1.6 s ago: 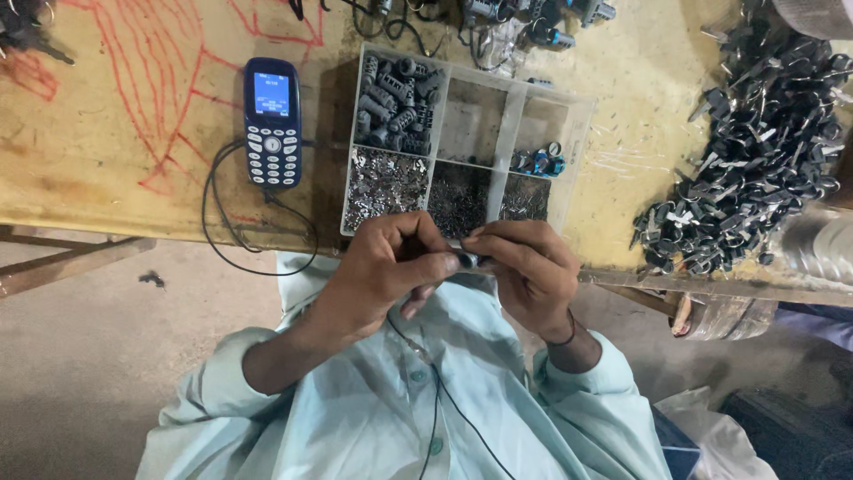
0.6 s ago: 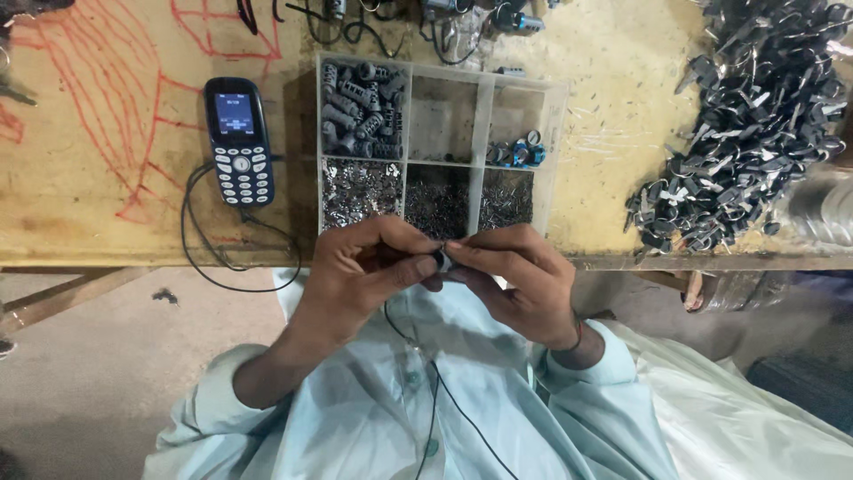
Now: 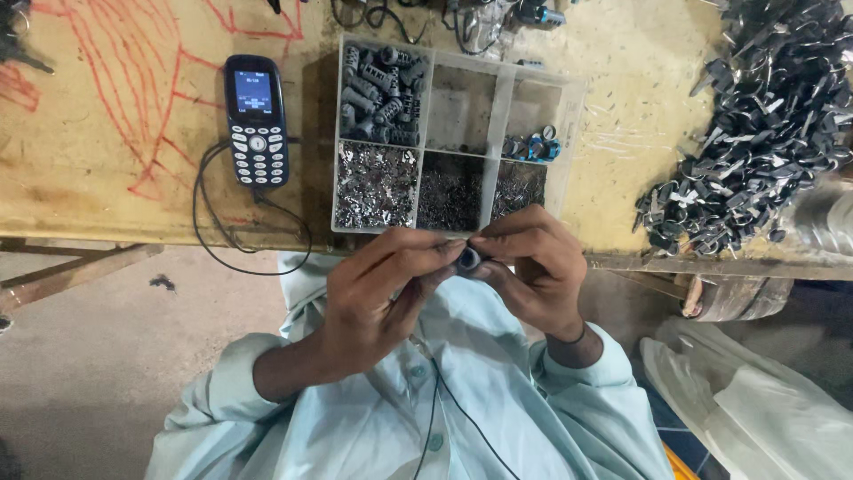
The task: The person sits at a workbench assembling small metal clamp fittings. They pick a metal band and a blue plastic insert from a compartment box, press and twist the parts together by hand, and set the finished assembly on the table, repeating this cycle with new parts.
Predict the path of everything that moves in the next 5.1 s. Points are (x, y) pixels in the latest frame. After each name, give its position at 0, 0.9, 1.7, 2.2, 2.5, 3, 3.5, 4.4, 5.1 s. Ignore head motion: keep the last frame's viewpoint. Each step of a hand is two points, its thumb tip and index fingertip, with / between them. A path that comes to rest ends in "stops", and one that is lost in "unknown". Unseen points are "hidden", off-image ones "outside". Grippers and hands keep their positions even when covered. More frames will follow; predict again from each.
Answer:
grey lock cylinder: (468, 259) (461, 256) (462, 261) (451, 240) (450, 248) (450, 256) (463, 250) (437, 275) (443, 269)
blue cap: hidden hidden hidden hidden hidden (553, 151) (474, 252) (444, 278) (449, 271)
left hand: (448, 271)/(454, 252) (439, 259)/(438, 251) (446, 265)/(433, 268) (441, 251)/(444, 232) (445, 249)/(451, 228) (449, 263)/(457, 252) (446, 276)/(462, 258) (454, 280)/(460, 258) (455, 277)/(464, 254)
right hand: (473, 265)/(483, 243) (468, 252)/(473, 237) (484, 246)/(481, 242) (468, 244)/(472, 236) (484, 246)/(487, 223) (553, 151)/(543, 134) (491, 260)/(485, 236) (584, 203)/(586, 192) (704, 159)/(698, 159)

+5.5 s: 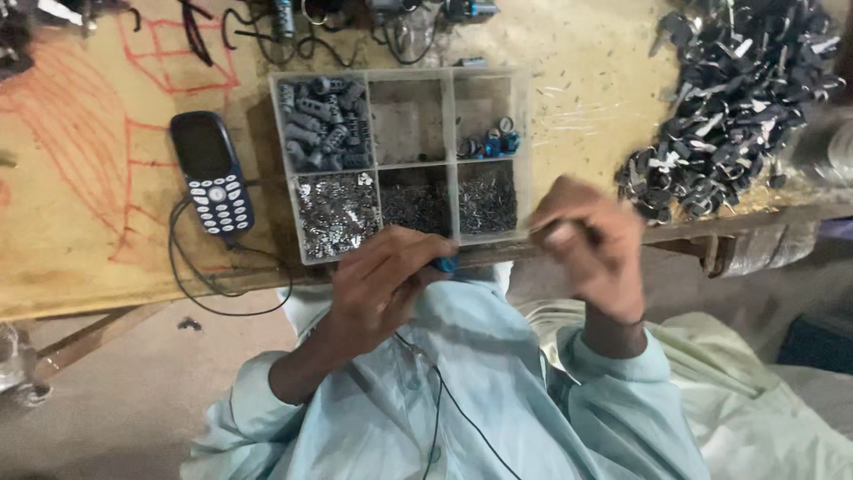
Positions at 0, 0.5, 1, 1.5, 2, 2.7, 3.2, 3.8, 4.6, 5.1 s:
grey lock cylinder: (435, 263) (498, 193) (570, 113) stops
blue cap: (445, 264) (507, 199) (578, 124) stops
pair of black-headed keys on a ring: (566, 229) (452, 270) (591, 143) stops
left hand: (438, 268)/(446, 245) (439, 282)/(439, 243) (356, 224)/(347, 224) (350, 221)/(344, 207) (380, 227)/(378, 215) (406, 240)/(409, 218) (422, 240)/(424, 218) (446, 253)/(454, 247) (448, 235)/(456, 230) (442, 246)/(438, 228)
right hand: (550, 228)/(543, 220) (448, 317)/(449, 220) (511, 175)/(510, 155) (421, 223)/(426, 211) (418, 223)/(420, 207) (439, 232)/(433, 216) (456, 217)/(456, 202) (468, 211)/(470, 210) (491, 201)/(485, 204) (481, 201)/(475, 203)

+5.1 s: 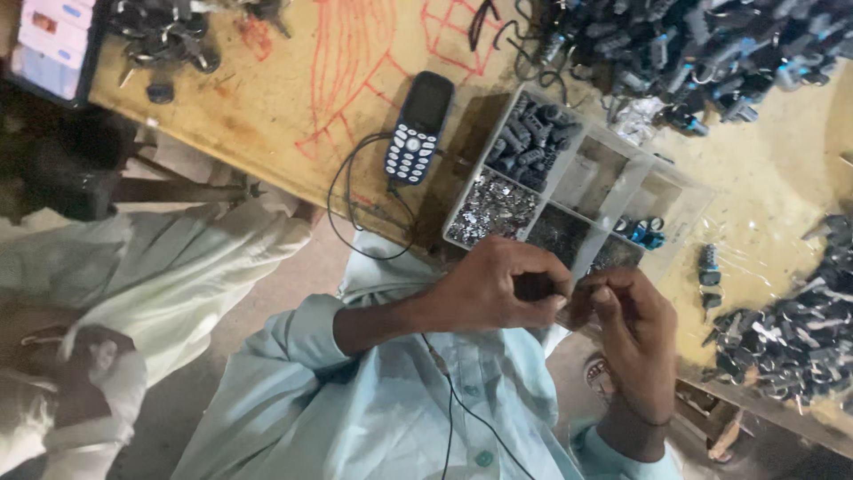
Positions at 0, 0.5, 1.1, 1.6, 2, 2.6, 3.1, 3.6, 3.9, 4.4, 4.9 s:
grey lock cylinder: hidden hidden hidden hidden hidden (556, 279) (540, 289) (548, 287) (545, 303) (549, 310) (560, 302)
blue cap: hidden hidden hidden hidden hidden hidden hidden hidden hidden (657, 228) (572, 302)
left hand: (556, 305)/(560, 288) (538, 287)/(539, 281) (551, 281)/(555, 276) (549, 294)/(552, 285) (532, 304)/(533, 302) (528, 288)/(532, 287) (535, 304)/(524, 295) (545, 289)/(538, 281) (542, 305)/(548, 292) (545, 312)/(555, 302) (535, 312)/(557, 305)
right hand: (598, 287)/(591, 286) (587, 298)/(599, 290) (562, 291)/(576, 284) (564, 297)/(583, 298) (567, 236)/(577, 214) (551, 295)/(558, 262) (566, 307)/(557, 286) (570, 318)/(560, 276) (592, 289)/(599, 269) (668, 226)/(681, 232) (570, 312)/(587, 290)

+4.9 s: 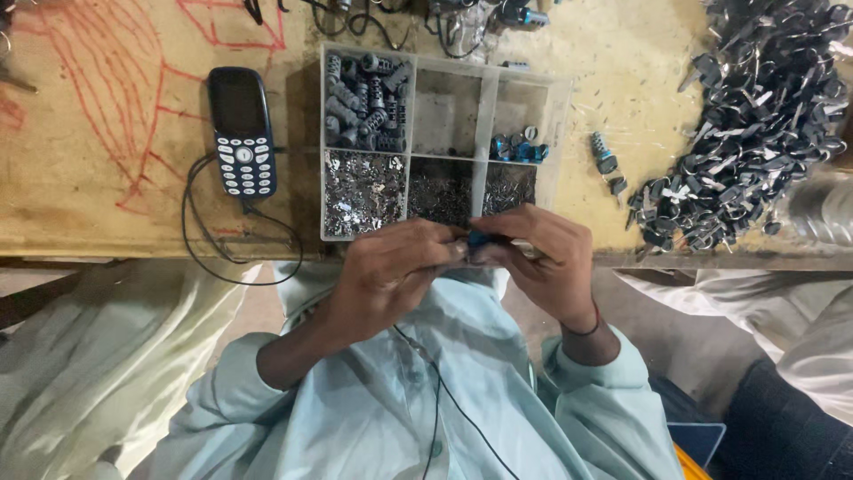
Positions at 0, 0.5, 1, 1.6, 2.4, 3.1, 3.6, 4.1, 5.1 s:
blue cap: (604, 155) (604, 155) (604, 155) (575, 165) (524, 185) hidden hidden hidden hidden
pair of black-headed keys on a ring: (612, 175) (612, 175) (612, 175) (577, 199) (512, 218) (465, 233) (456, 248) hidden hidden
grey lock cylinder: (460, 248) (466, 254) (464, 257) (462, 261) (443, 252) (434, 248) (432, 252) hidden hidden
blue cap: (477, 240) (473, 249) (474, 254) (474, 262) (456, 253) (447, 249) hidden hidden hidden
left hand: (442, 266)/(455, 254) (440, 285)/(456, 266) (456, 275)/(464, 241) (463, 270)/(473, 245) (444, 259)/(448, 233) (430, 258)/(442, 229) (447, 268)/(432, 259) (369, 215)/(366, 204) (372, 214)/(365, 209)
right hand: (481, 250)/(485, 223) (490, 243)/(484, 238) (464, 249)/(470, 227) (579, 214)/(602, 182) (511, 234)/(540, 219) (436, 277)/(463, 230) (442, 290)/(467, 223) (453, 221)/(447, 199) (459, 201)/(461, 189)

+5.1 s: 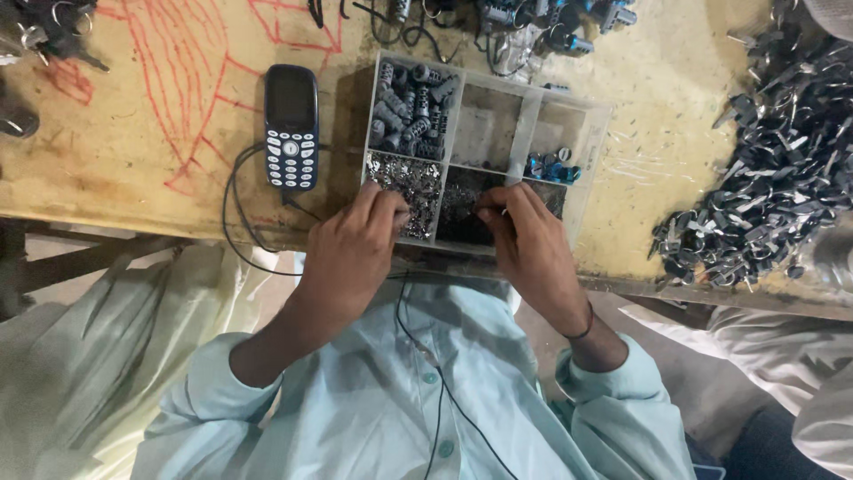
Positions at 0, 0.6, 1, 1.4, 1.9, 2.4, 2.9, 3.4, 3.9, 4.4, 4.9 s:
grey lock cylinder: hidden hidden hidden hidden hidden hidden hidden hidden (467, 150) (473, 243) (461, 248)
left hand: (402, 218)/(396, 213) (466, 240)/(474, 227) (464, 253)/(479, 238) (461, 254)/(466, 245) (467, 254)/(468, 244) (476, 252)/(475, 240) (471, 259)/(473, 248) (454, 274)/(459, 260) (442, 257)/(446, 251) (458, 256)/(453, 250) (459, 251)/(455, 244)
right hand: (488, 214)/(491, 203) (492, 243)/(482, 232) (488, 250)/(486, 242) (492, 245)/(490, 226) (551, 234)/(559, 221) (523, 245)/(527, 241) (491, 259)/(495, 251) (474, 271)/(475, 258) (452, 165)/(459, 133) (489, 247)/(480, 228) (501, 270)/(480, 243)

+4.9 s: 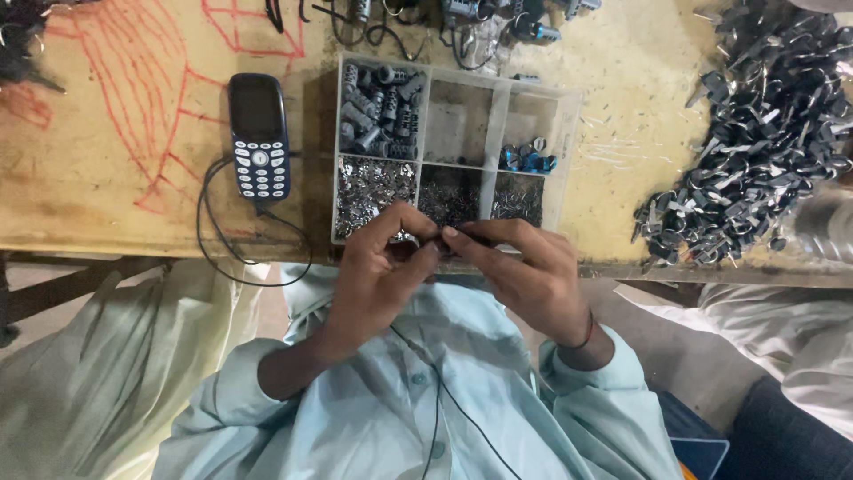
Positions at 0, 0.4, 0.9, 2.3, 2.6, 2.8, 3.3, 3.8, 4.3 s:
grey lock cylinder: (444, 244) (450, 255) (458, 247) (429, 221) (451, 240) (456, 249) (526, 204) (605, 153) (605, 153)
blue cap: hidden hidden (496, 237) (437, 222) (460, 241) (466, 251) (530, 211) (603, 166) (603, 166)
pair of black-headed keys on a ring: hidden hidden hidden hidden (683, 160) (492, 252) (533, 222) (602, 190) (602, 190)
left hand: (440, 248)/(435, 241) (447, 263)/(450, 246) (441, 269)/(459, 252) (440, 230)/(441, 207) (451, 245)/(466, 223) (448, 259)/(470, 233) (453, 271)/(455, 216) (384, 223)/(379, 217) (401, 223)/(390, 213)
right hand: (483, 264)/(458, 238) (500, 224)/(490, 210) (515, 225)/(502, 216) (712, 109)/(729, 83) (677, 161)/(666, 162) (509, 250)/(515, 243) (553, 223)/(555, 169) (455, 235)/(461, 218) (466, 213)/(468, 202)

